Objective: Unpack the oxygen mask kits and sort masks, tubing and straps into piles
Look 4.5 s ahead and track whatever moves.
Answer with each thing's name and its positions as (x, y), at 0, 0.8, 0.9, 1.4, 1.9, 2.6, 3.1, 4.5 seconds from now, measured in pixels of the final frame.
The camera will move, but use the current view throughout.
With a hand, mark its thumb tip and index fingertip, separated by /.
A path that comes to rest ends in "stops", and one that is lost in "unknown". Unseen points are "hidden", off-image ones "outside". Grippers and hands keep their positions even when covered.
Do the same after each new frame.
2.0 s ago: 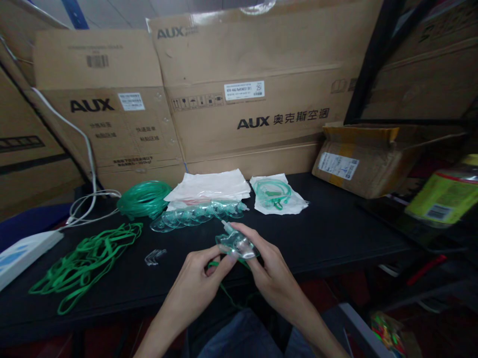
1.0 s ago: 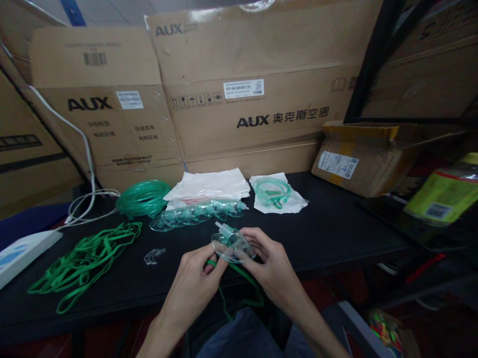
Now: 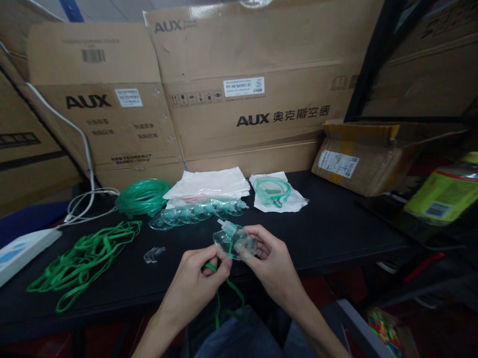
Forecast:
clear green oxygen mask: (235, 242) (235, 240) (238, 235) (241, 233) (240, 234) (233, 234) (233, 238) (251, 243)
green elastic strap: (227, 278) (227, 276) (226, 279) (129, 233) (107, 238) hidden hidden hidden
metal nose clip: (249, 247) (250, 246) (252, 242) (256, 242) (255, 244) (227, 247) (223, 249) (238, 240)
left hand: (228, 258)/(218, 277) (226, 261)/(216, 282) (225, 269)/(213, 291) (87, 219)/(85, 242) unknown
right hand: (234, 248)/(237, 237) (237, 246)/(239, 239) (241, 241)/(244, 234) (240, 236)/(246, 232) (239, 237)/(244, 235) (240, 249)/(237, 248) (235, 245)/(229, 228) (244, 232)/(245, 244)

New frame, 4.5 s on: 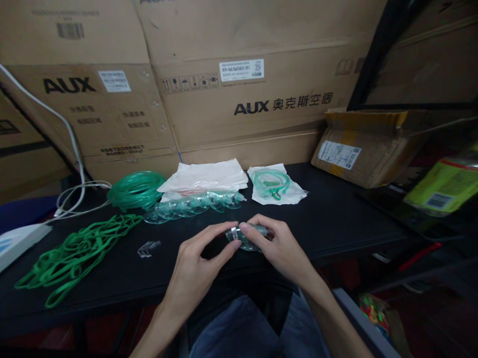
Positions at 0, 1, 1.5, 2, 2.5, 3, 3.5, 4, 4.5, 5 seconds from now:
clear green oxygen mask: (249, 237) (245, 240) (244, 241) (243, 242) (244, 243) (244, 243) (245, 205) (239, 184) (243, 194) (236, 199)
metal nose clip: (235, 234) (197, 252) (157, 245) (155, 245) (156, 249) (153, 244) hidden hidden hidden hidden
left hand: (237, 243)/(238, 226) (201, 256)/(199, 247) (159, 260)/(163, 231) (151, 253)/(153, 241) (154, 265)/(158, 248) (146, 261)/(153, 251) (192, 220)/(199, 212) (225, 200)/(228, 189) stops
right hand: (241, 226)/(242, 237) (240, 226)/(246, 242) (238, 230)/(244, 245) (239, 230)/(244, 245) (240, 230)/(244, 244) (239, 231)/(244, 245) (241, 206)/(245, 204) (235, 182)/(238, 185) (244, 186)/(241, 194) (240, 191)/(234, 195)

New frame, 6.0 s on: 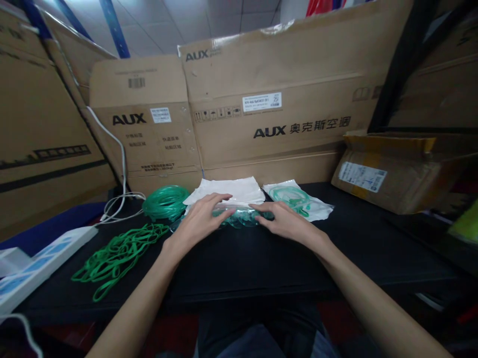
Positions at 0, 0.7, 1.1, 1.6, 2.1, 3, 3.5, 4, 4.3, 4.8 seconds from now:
clear green oxygen mask: (245, 216) (245, 216) (257, 215) stops
white and clear packaging pouch: (297, 200) (297, 200) (294, 198) (296, 198) (296, 199) (338, 215) (258, 175) (239, 186) (231, 190) (230, 191)
coil of green tubing: (291, 197) (291, 197) (291, 195) (292, 196) (293, 197) (339, 218) (329, 217) (330, 218) (333, 217) (334, 217)
clear green oxygen mask: (297, 206) (297, 206) (300, 205) (301, 204) (299, 205) (371, 240) (371, 237) stops
green elastic strap: (302, 211) (302, 211) hidden hidden hidden (388, 247) (392, 246) (386, 244) stops
left hand: (232, 211)/(231, 199) (184, 222)/(184, 215) (181, 224)/(179, 212) (283, 247)/(289, 244) (293, 240)/(299, 243) (307, 187)/(304, 192) (240, 167)/(242, 171) unknown
right hand: (256, 217)/(246, 206) (255, 216)/(247, 206) (284, 191)/(277, 189) (303, 218)/(298, 204) (288, 211)/(292, 205) (351, 244)/(341, 226) (351, 241)/(342, 225) (348, 240)/(339, 224) stops

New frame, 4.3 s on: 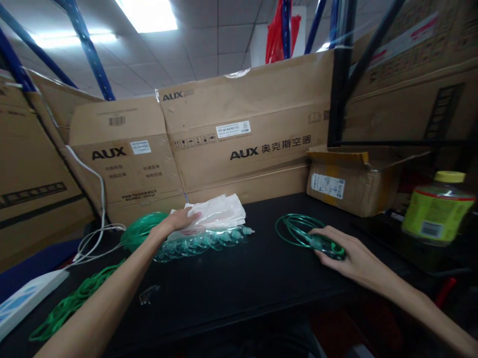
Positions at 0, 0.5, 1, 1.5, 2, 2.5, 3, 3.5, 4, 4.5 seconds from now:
coil of green tubing: (300, 230) (301, 230) (301, 230) (275, 244) (271, 278) (223, 276) (222, 278) (222, 278) (223, 279) (221, 276)
clear green oxygen mask: (326, 246) (325, 246) (324, 248) (301, 268) (308, 283) (254, 278) (255, 276) (254, 282) (249, 282) (278, 251)
green elastic strap: (336, 251) (336, 250) (333, 254) (314, 270) (323, 279) (264, 270) (261, 264) (265, 283) (262, 277) (284, 243)
right hand: (315, 249)/(308, 235) (316, 249)/(308, 235) (313, 253)/(305, 237) (300, 279)/(278, 254) (319, 306)/(284, 279) (259, 298)/(246, 260) (258, 298)/(245, 275) (251, 295)/(241, 282) (259, 295)/(249, 289) (288, 264)/(270, 252)

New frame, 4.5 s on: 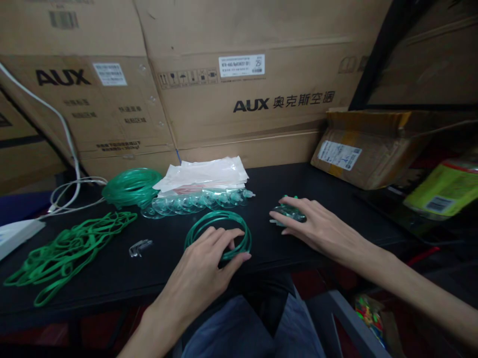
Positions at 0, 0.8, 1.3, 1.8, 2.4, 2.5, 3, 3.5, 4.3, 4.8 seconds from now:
coil of green tubing: (218, 235) (215, 243) (212, 258) (210, 263) (207, 199) (205, 194) (203, 198) (197, 205) (117, 167) (122, 175)
left hand: (247, 255)/(246, 236) (225, 281)/(214, 272) (196, 237)/(188, 227) (191, 229)/(196, 225) (194, 211)/(192, 220) (197, 209)/(200, 220) (217, 215)/(220, 211) (204, 224)/(206, 225) (102, 151)/(118, 170) unknown
right hand: (290, 228)/(272, 215) (232, 228)/(231, 224) (229, 224)/(224, 213) (217, 232)/(220, 223) (227, 193)/(234, 204) (225, 195)/(229, 204) (219, 205)/(216, 216) (211, 214)/(217, 223) (203, 232)/(203, 223) (206, 236)/(201, 230)

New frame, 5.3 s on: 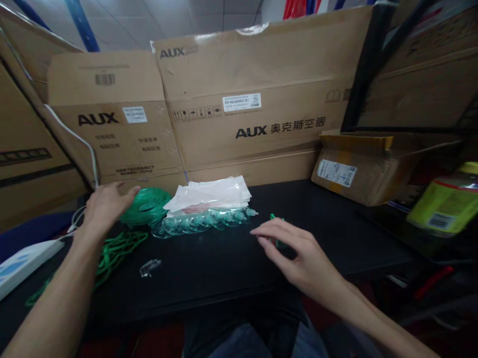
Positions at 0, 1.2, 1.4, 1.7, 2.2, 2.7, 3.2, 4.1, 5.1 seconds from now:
clear green oxygen mask: (275, 239) (249, 248) (253, 245) (253, 244) (247, 250) (246, 249) (244, 252) (255, 249) (262, 253)
green elastic strap: (273, 219) (244, 276) (236, 276) (236, 285) (237, 291) (238, 304) (241, 302) (221, 295) (224, 300)
left hand: (146, 184)/(130, 187) (246, 254)/(246, 249) (249, 262)/(250, 264) (246, 260)/(249, 266) (244, 261)/(245, 272) (241, 266)/(239, 282) (245, 263)/(244, 271) (238, 247)/(237, 255) (241, 259)/(238, 268)
right hand: (261, 242)/(250, 240) (248, 256)/(243, 236) (253, 245)/(245, 234) (249, 261)/(249, 228) (255, 265)/(248, 251) (251, 252)/(242, 250) (254, 262)/(242, 257) (264, 249)/(258, 245) (253, 264)/(251, 239)

